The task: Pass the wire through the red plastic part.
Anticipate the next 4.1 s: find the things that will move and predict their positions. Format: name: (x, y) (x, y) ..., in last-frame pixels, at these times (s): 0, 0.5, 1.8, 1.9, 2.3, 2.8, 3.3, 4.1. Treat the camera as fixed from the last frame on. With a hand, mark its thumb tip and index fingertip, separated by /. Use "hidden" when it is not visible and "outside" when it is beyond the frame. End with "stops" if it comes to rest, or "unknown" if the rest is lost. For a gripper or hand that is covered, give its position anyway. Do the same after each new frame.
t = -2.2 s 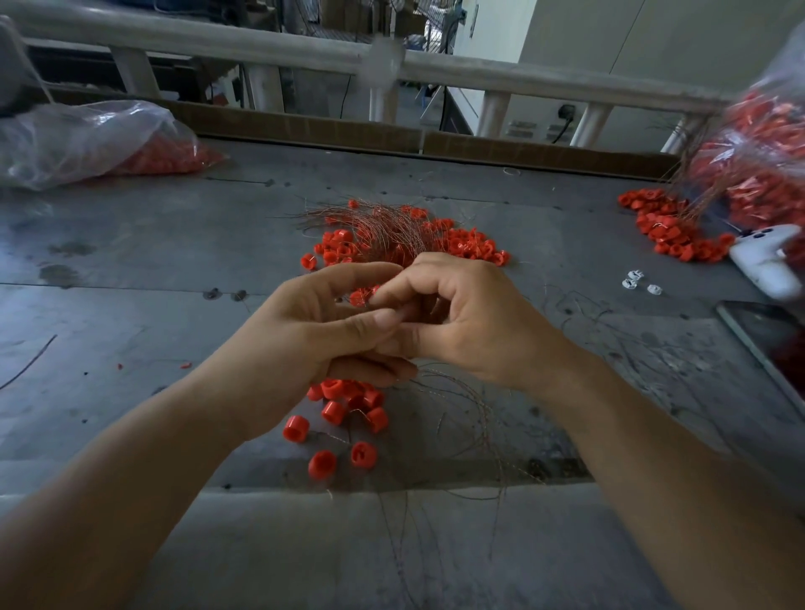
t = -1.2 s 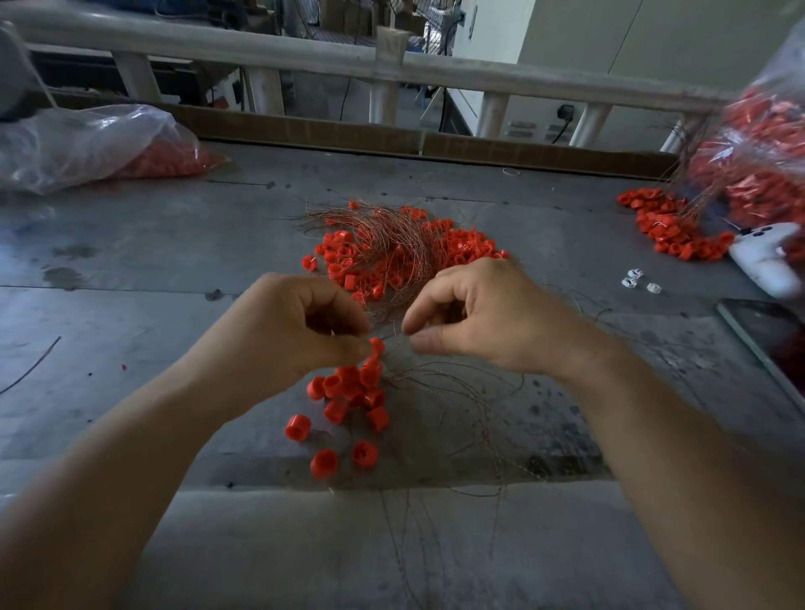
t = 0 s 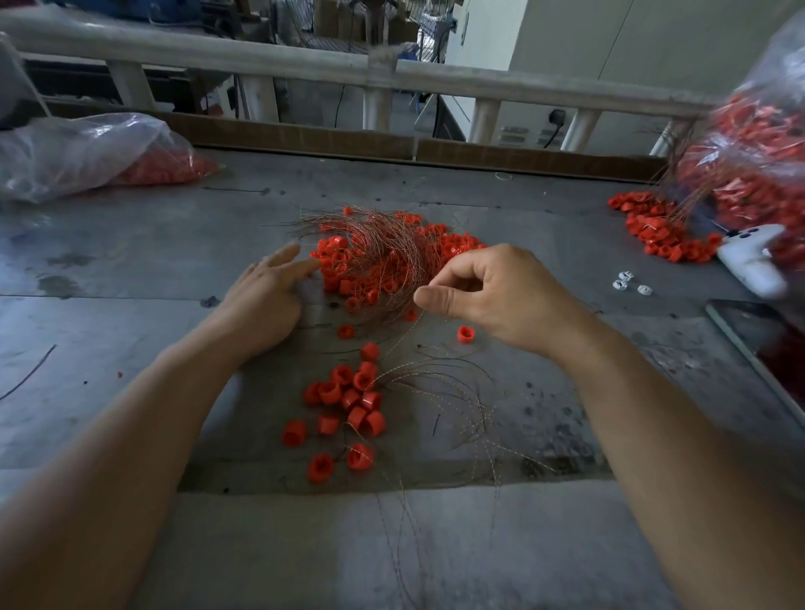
red plastic cap: hidden hidden (382, 321) (396, 309) (397, 325) (398, 317) (393, 309) (398, 324)
thin twisted wire: hidden (451, 255) (439, 264) (436, 268) (491, 227) (530, 207) (425, 324) (418, 332)
left hand: (275, 291)/(317, 249) (293, 259)/(294, 252) (389, 327)/(402, 309) (400, 316)/(412, 303) (403, 331)/(407, 324) (403, 323)/(417, 309) (417, 343)/(412, 312) (418, 348)/(420, 322)
right hand: (409, 293)/(419, 301) (453, 240)/(460, 259) (439, 264)/(442, 241) (434, 268)/(438, 246) (493, 220)/(512, 197) (531, 203)/(535, 177) (430, 331)/(448, 309) (411, 344)/(432, 298)

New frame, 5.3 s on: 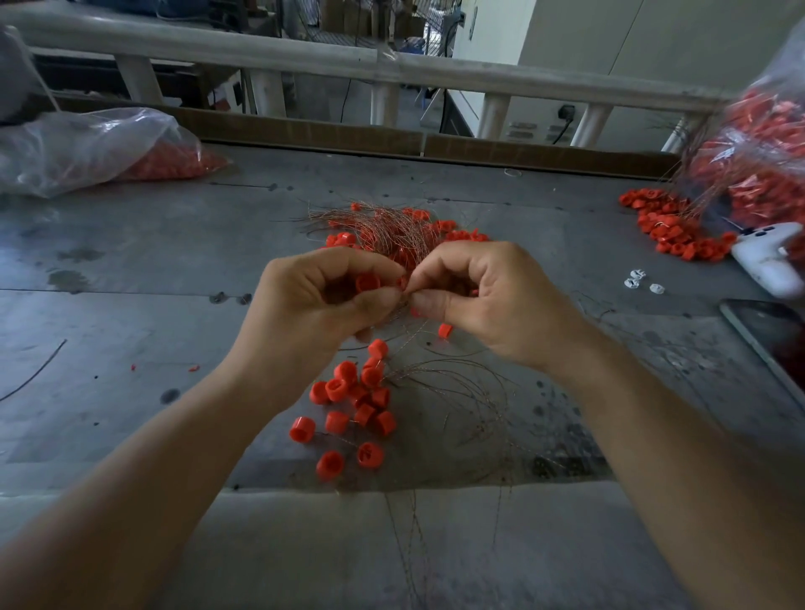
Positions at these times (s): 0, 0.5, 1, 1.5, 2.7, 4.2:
red plastic cap: (367, 284) (381, 281) (390, 286) stops
thin twisted wire: (405, 296) (425, 269) (406, 292) stops
left hand: (401, 299)/(408, 280) (396, 304)/(409, 263) (399, 308)/(420, 258) (407, 312)/(410, 271) (385, 303)/(404, 266) (376, 301)/(407, 264)
right hand: (400, 303)/(402, 300) (431, 262)/(428, 265) (397, 299)/(403, 295) (395, 306)/(403, 305) (408, 289)/(405, 290) (405, 293)/(407, 297)

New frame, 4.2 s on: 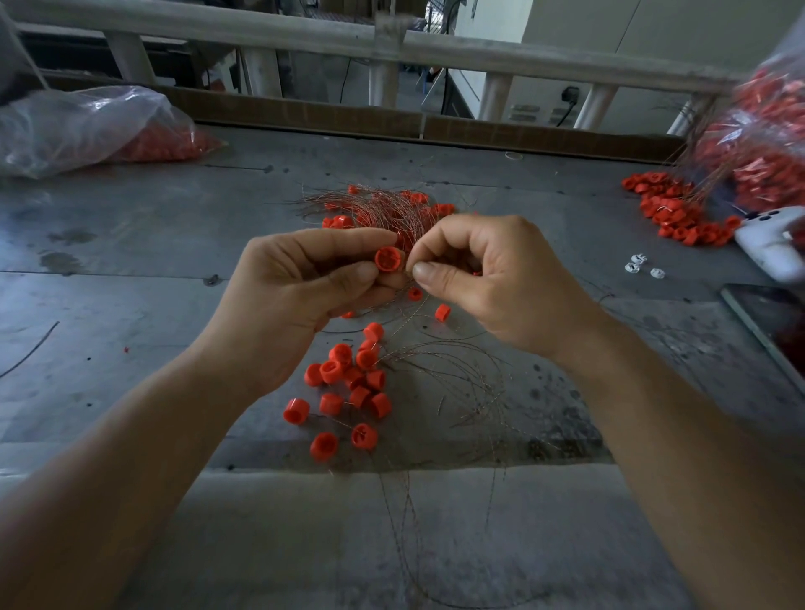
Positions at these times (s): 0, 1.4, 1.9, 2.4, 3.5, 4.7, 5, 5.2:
red plastic cap: (389, 259) (392, 264) (390, 269) (399, 278) (398, 277) (381, 268) stops
thin twisted wire: (407, 268) (410, 270) (415, 269) (420, 279) (444, 288) (410, 298) (405, 304) (406, 310)
red plastic insert: hidden hidden hidden hidden (481, 266) (419, 240) (389, 263) (388, 270)
left hand: (371, 279)/(402, 241) (374, 278)/(404, 250) (371, 285)/(401, 259) (383, 296)/(415, 271) (388, 290)/(416, 268) (372, 291)/(402, 266) (369, 287)/(393, 262) (370, 290)/(386, 264)
right hand: (401, 273)/(403, 276) (401, 273)/(403, 276) (408, 279)/(413, 258) (401, 291)/(409, 264) (475, 273)/(468, 262) (410, 247)/(405, 229) (384, 270)/(375, 236) (386, 275)/(375, 241)

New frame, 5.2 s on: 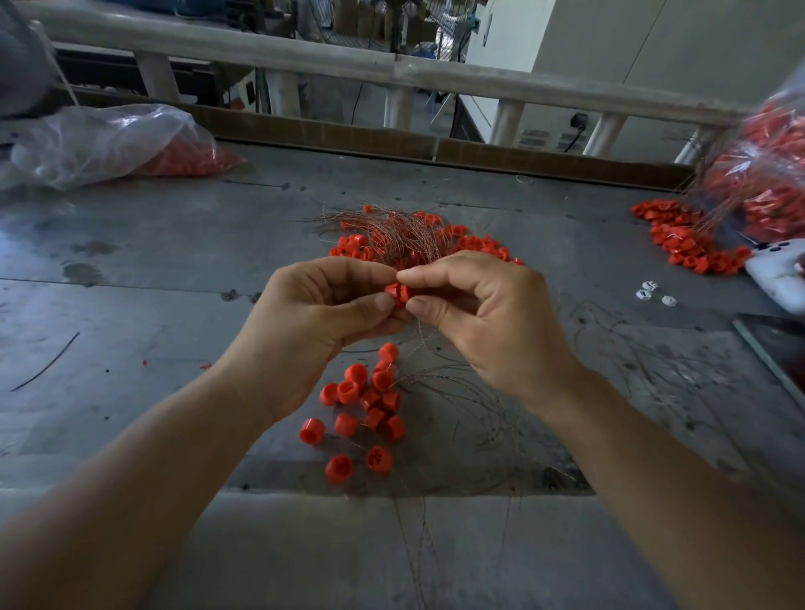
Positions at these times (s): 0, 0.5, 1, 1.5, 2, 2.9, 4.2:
red plastic cap: (394, 294) (396, 302) (398, 303) (412, 314) (405, 307) hidden (333, 377)
thin twisted wire: (421, 333) (420, 342) (421, 346) (421, 358) (416, 354) (401, 261) (456, 378)
red plastic insert: (404, 293) (403, 300) (404, 302) (415, 312) (409, 306) hidden hidden
left hand: (387, 313)/(403, 287) (394, 321)/(412, 296) (393, 321)/(416, 305) (430, 343)/(425, 254) (433, 336)/(420, 239) (347, 257)/(348, 218) (331, 289)/(345, 292)
right hand: (402, 298)/(392, 264) (402, 304)/(397, 275) (393, 310)/(392, 271) (398, 322)/(388, 310) (392, 317)/(382, 302) (442, 271)/(444, 296) (481, 280)/(485, 298)

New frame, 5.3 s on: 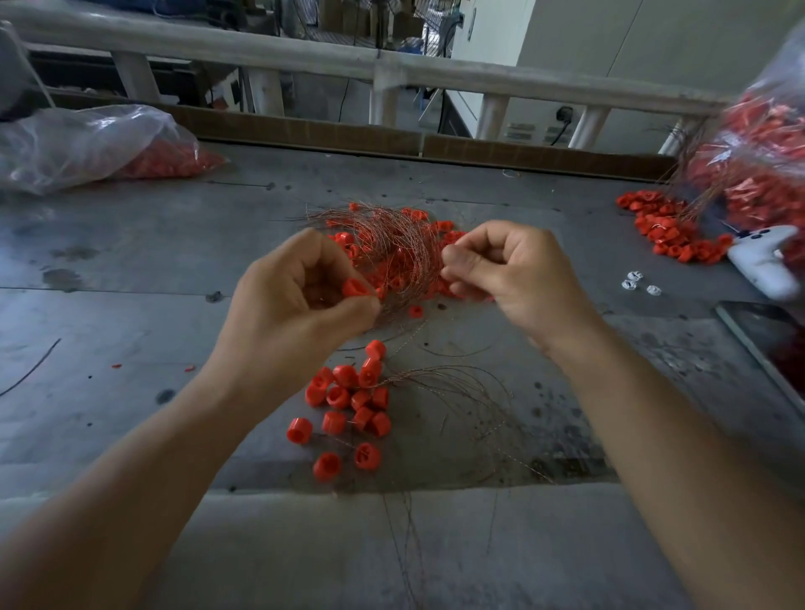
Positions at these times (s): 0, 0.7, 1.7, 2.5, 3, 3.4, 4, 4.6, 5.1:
red plastic cap: (355, 289) (350, 276) (375, 302) (387, 320) (379, 298) (381, 300) (382, 294) (382, 280) (386, 276)
thin twisted wire: hidden hidden (452, 265) (410, 282) (426, 259) (411, 284) (387, 303) (409, 283) (413, 283)
left hand: (383, 310)/(367, 295) (363, 285)/(377, 276) (383, 315)/(396, 292) (394, 336)/(414, 313) (384, 331)/(408, 291) (382, 329)/(415, 283) (391, 324)/(408, 297) (379, 315)/(396, 274) (371, 302)/(404, 266)
right hand: (431, 252)/(445, 260) (442, 309)/(436, 305) (454, 268)/(450, 256) (417, 282)/(406, 265) (438, 254)/(438, 254) (418, 269)/(422, 276) (403, 290)/(401, 292) (404, 279)/(409, 286) (409, 275)/(414, 285)

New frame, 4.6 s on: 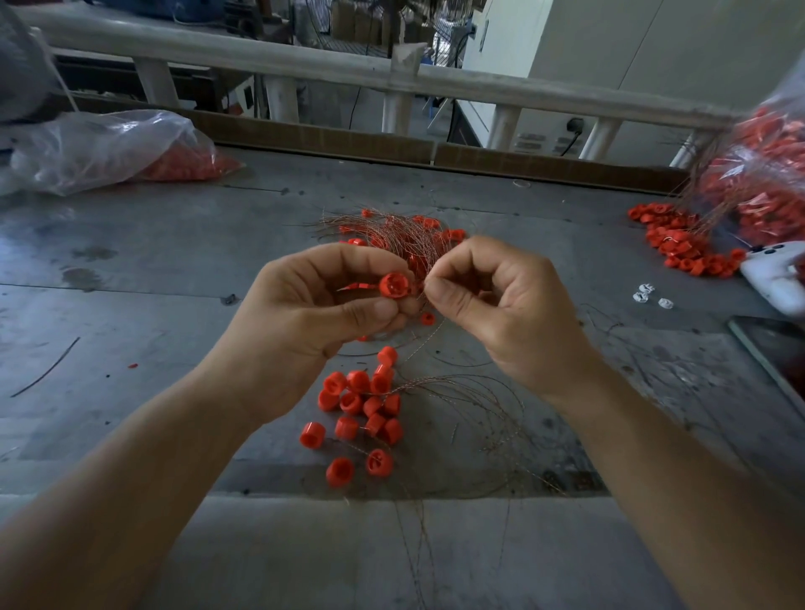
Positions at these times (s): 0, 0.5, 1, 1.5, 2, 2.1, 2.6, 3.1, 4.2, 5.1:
red plastic cap: (395, 285) (400, 282) (398, 282) (397, 282) (403, 291) (401, 288) (399, 287) (406, 299) (394, 304) (387, 300)
thin twisted wire: (421, 289) (425, 290) (421, 289) (421, 290) (424, 300) (425, 310) (425, 330) (432, 327) (419, 339) (412, 341)
red plastic insert: hidden hidden hidden hidden hidden hidden (494, 288) (486, 257) (417, 290) (407, 293)
left hand: (391, 320)/(409, 280) (384, 307)/(417, 272) (383, 304)/(418, 269) (384, 300)/(416, 266) (390, 310)/(421, 286) (389, 308)/(417, 282) (387, 307)/(414, 278) (392, 317)/(423, 291) (389, 320)/(419, 293) (384, 316)/(397, 291)
right hand: (416, 285)/(422, 292) (421, 281)/(427, 291) (419, 283)/(424, 294) (424, 287)/(419, 294) (400, 313)/(401, 315) (417, 292)/(417, 294) (498, 298)/(492, 290) (486, 247)/(481, 245) (398, 304)/(400, 284) (398, 303)/(390, 275)

